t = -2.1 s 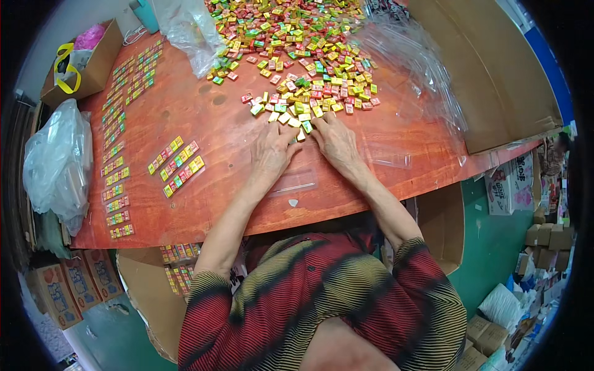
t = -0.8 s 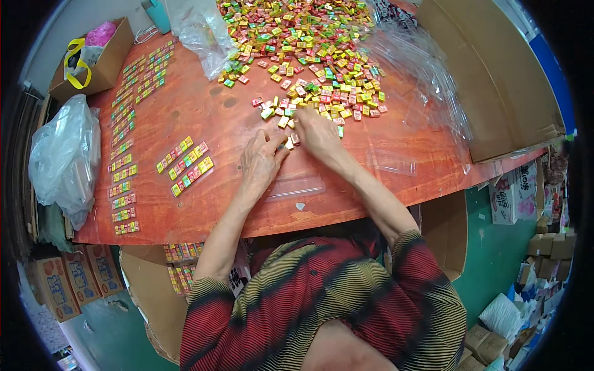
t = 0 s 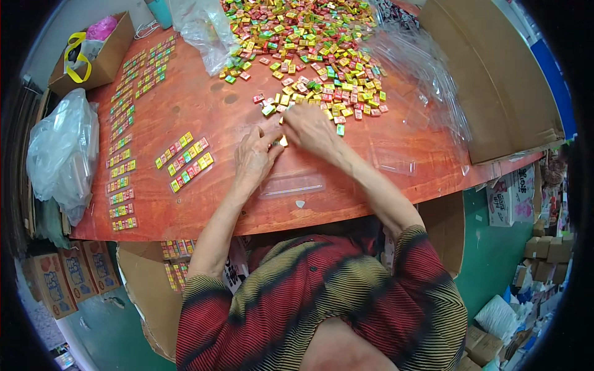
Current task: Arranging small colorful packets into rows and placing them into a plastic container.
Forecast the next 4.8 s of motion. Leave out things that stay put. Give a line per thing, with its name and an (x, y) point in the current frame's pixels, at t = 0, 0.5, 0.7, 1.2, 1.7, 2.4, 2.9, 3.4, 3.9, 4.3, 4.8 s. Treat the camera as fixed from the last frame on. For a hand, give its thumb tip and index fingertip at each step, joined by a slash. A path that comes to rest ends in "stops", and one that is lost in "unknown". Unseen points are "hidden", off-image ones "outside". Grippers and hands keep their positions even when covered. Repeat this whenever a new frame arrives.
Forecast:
clear plastic tray: (292, 185) (292, 185) (292, 185) (292, 185) (292, 185) (294, 188) (297, 184) (215, 209) (200, 209) stops
clear plastic tray: (393, 165) (393, 165) (393, 165) (393, 165) (393, 165) (393, 165) (393, 165) (395, 165) (328, 165) (337, 162) (319, 181)
row of colorful packets: (287, 141) (293, 141) (296, 139) (293, 143) (298, 143) (294, 182) (250, 197) (212, 209) (199, 210) stops
left hand: (282, 150)/(283, 135) (284, 150)/(282, 136) (289, 151)/(287, 135) (285, 155)/(285, 133) (287, 156)/(288, 136) (287, 196)/(281, 176) (298, 207)/(288, 175) (243, 203)/(237, 181) (241, 199)/(232, 180) (329, 180)/(330, 163) (305, 196)/(304, 184)
right hand: (287, 128)/(288, 119) (313, 146)/(308, 130) (329, 135)/(327, 129) (320, 144)/(317, 133) (313, 153)/(313, 136) (311, 193)/(311, 177) (301, 217)/(304, 176) (352, 169)/(355, 152) (383, 129)/(390, 111) (409, 116)/(412, 110) (387, 140)/(386, 125)

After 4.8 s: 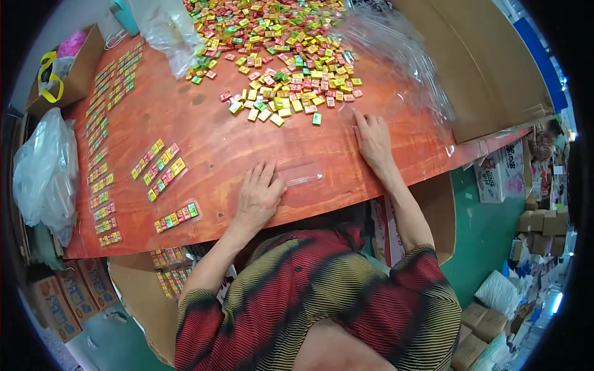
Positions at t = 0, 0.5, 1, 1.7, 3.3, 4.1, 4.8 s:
clear plastic tray: (295, 175) (291, 181) (270, 192) stops
row of colorful packets: hidden hidden hidden hidden hidden (227, 131) (252, 134)
clear plastic tray: (357, 119) (343, 137) (325, 148) (354, 149) stops
left hand: (283, 191)/(281, 180) (279, 197)/(277, 188) (265, 181)/(262, 165) (256, 150)/(253, 129) (232, 151)/(229, 137) (221, 139)/(224, 121) (254, 149)/(251, 125)
right hand: (363, 126)/(362, 111) (353, 142)/(352, 126) (332, 146)/(332, 132) (309, 152)/(308, 137) (222, 104)/(224, 103) (241, 132)/(239, 124) (259, 147)/(259, 124)

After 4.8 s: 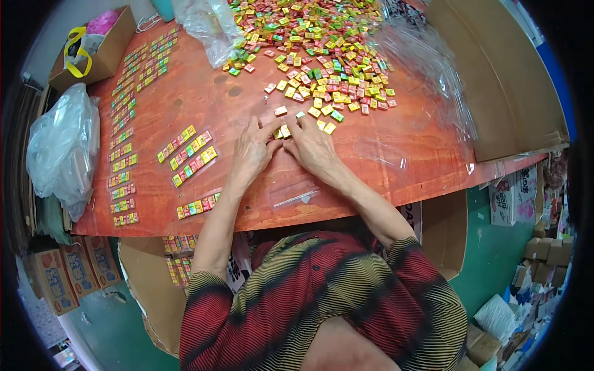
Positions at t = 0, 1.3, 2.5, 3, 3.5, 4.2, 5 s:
row of colorful packets: (283, 132) (300, 139) (306, 144) (301, 144) (303, 143) (306, 180) (301, 185)
left hand: (284, 147)/(283, 123) (291, 148)/(292, 133) (297, 156)/(294, 138) (293, 158)/(296, 134) (292, 149)/(295, 132) (296, 182)/(294, 166) (303, 208)/(292, 174)
right hand: (288, 146)/(291, 123) (308, 143)/(302, 133) (331, 141)/(336, 134) (316, 158)/(310, 136) (313, 150)/(309, 136) (318, 178)/(312, 164) (323, 185)/(321, 176)

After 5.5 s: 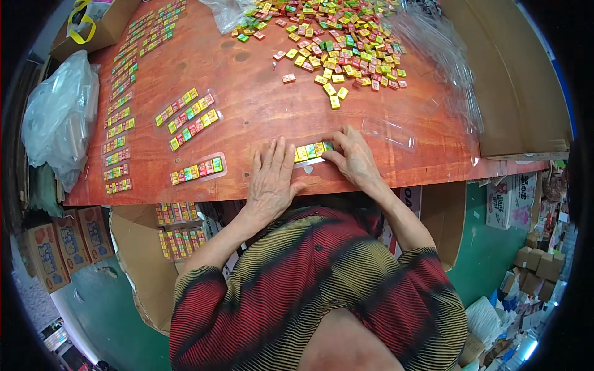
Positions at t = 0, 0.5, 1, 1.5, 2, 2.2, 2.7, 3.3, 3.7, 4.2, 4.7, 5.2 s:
clear plastic tray: (199, 170) (199, 170) (199, 170) (193, 159) (169, 120) (160, 101) (148, 91) (154, 83) stops
clear plastic tray: (303, 155) (295, 155) (226, 188) (200, 178) (174, 134) (165, 112) (152, 105) (155, 96) stops
row of colorful packets: (198, 170) (198, 170) (198, 170) (193, 159) (169, 120) (160, 101) (148, 91) (154, 83) stops
row of colorful packets: (305, 152) (297, 154) (227, 186) (202, 177) (176, 132) (166, 111) (154, 104) (155, 96) stops
tray filled with packets: (176, 107) (176, 107) (176, 107) (176, 106) (171, 71) (166, 57) (157, 48) hidden hidden hidden hidden hidden
tray filled with packets: (191, 112) (191, 112) (191, 112) (188, 117) (175, 83) (169, 67) (155, 57) hidden hidden hidden hidden hidden
tray filled with packets: (194, 129) (194, 129) (194, 129) (195, 132) (174, 98) (168, 81) (150, 71) hidden hidden hidden hidden hidden
clear plastic tray: (390, 134) (390, 134) (390, 134) (390, 134) (390, 134) (390, 134) (390, 134) (390, 134) (365, 123) (319, 127) (298, 141) (302, 149)
clear plastic tray: hidden hidden hidden hidden hidden hidden hidden hidden hidden (449, 105) (410, 110) (381, 141)
clear plastic tray: hidden hidden hidden hidden hidden hidden hidden (454, 96) (428, 115) (419, 113) stops
left hand: (304, 186)/(292, 146) (303, 188)/(291, 149) (251, 197)/(221, 174) (227, 181)/(202, 157) (204, 139)/(183, 117) (188, 120)/(171, 100) (156, 113)/(145, 95) (367, 163)/(378, 132) (388, 156)/(395, 129) (348, 150)/(348, 119) (325, 159)/(322, 129) (320, 165)/(324, 143)
right hand: (329, 157)/(330, 141) (327, 161)/(326, 138) (261, 193)/(253, 168) (214, 141)/(195, 123) (185, 104)/(181, 85) (175, 85)/(175, 67) (160, 78)/(161, 66) (428, 106)/(429, 101) (409, 118)/(413, 109) (440, 137)/(448, 130) (385, 126)/(396, 118) (388, 144)/(392, 126)

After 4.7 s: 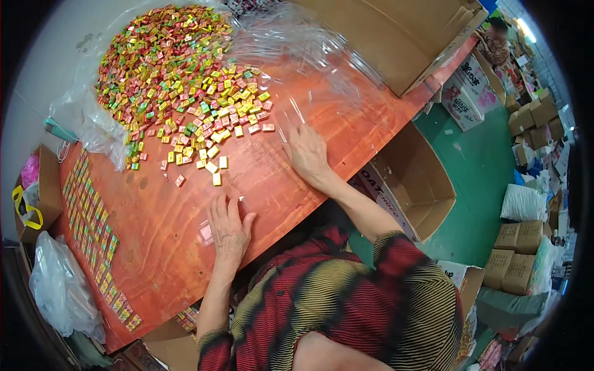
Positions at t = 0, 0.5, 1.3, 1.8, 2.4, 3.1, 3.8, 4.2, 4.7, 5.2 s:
clear plastic tray: (220, 221) (227, 225) (218, 236) (214, 253) (214, 249) (218, 247) (213, 246) (213, 241) (207, 245) (204, 241)
clear plastic tray: (300, 116) (282, 172) (249, 203) (227, 209) (226, 203) stops
clear plastic tray: hidden hidden hidden hidden (297, 165) (293, 165) (293, 165) (293, 165) (293, 165) (302, 154)
left hand: (256, 215)/(235, 195) (255, 223)/(244, 205) (244, 237)/(238, 229) (248, 244)/(237, 232) (248, 237)/(233, 215) (242, 240)/(232, 223) (243, 236)/(234, 221) (253, 228)/(243, 214) (243, 234)/(230, 218) (234, 234)/(228, 219)
right hand: (289, 147)/(293, 133) (294, 167)/(284, 151) (260, 202)/(248, 198) (250, 188)/(252, 179) (312, 166)/(313, 163) (318, 120)/(320, 114) (309, 126)/(308, 119) (320, 122)/(315, 112) (318, 132)/(309, 120) (310, 170)/(297, 159)

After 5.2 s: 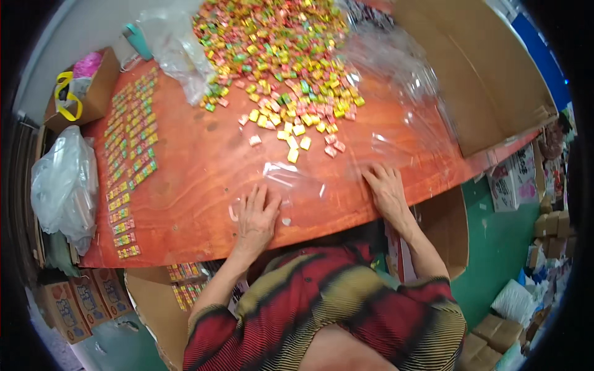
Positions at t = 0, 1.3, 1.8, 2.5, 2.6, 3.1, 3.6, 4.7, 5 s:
clear plastic tray: (294, 180) (294, 180) (294, 180) (294, 180) (294, 180) (304, 183) (314, 185) hidden hidden
handful of colorful packets: hidden (253, 24) (251, 49) (263, 88) (269, 104) stops
left hand: (277, 213)/(279, 197) (225, 23)/(222, 20) (247, 38)/(247, 45) (254, 90)/(252, 78) (268, 129)/(267, 111) (284, 215)/(274, 186) (271, 195)/(265, 173) (260, 172)/(255, 158) (249, 157)/(253, 144)
right hand: (370, 186)/(364, 172) (279, 10)/(286, 7) (250, 45)/(250, 40) (276, 84)/(271, 76) (294, 114)/(287, 101) (326, 197)/(313, 186) (317, 172)/(309, 162) (267, 163)/(270, 152) (268, 156)/(268, 148)

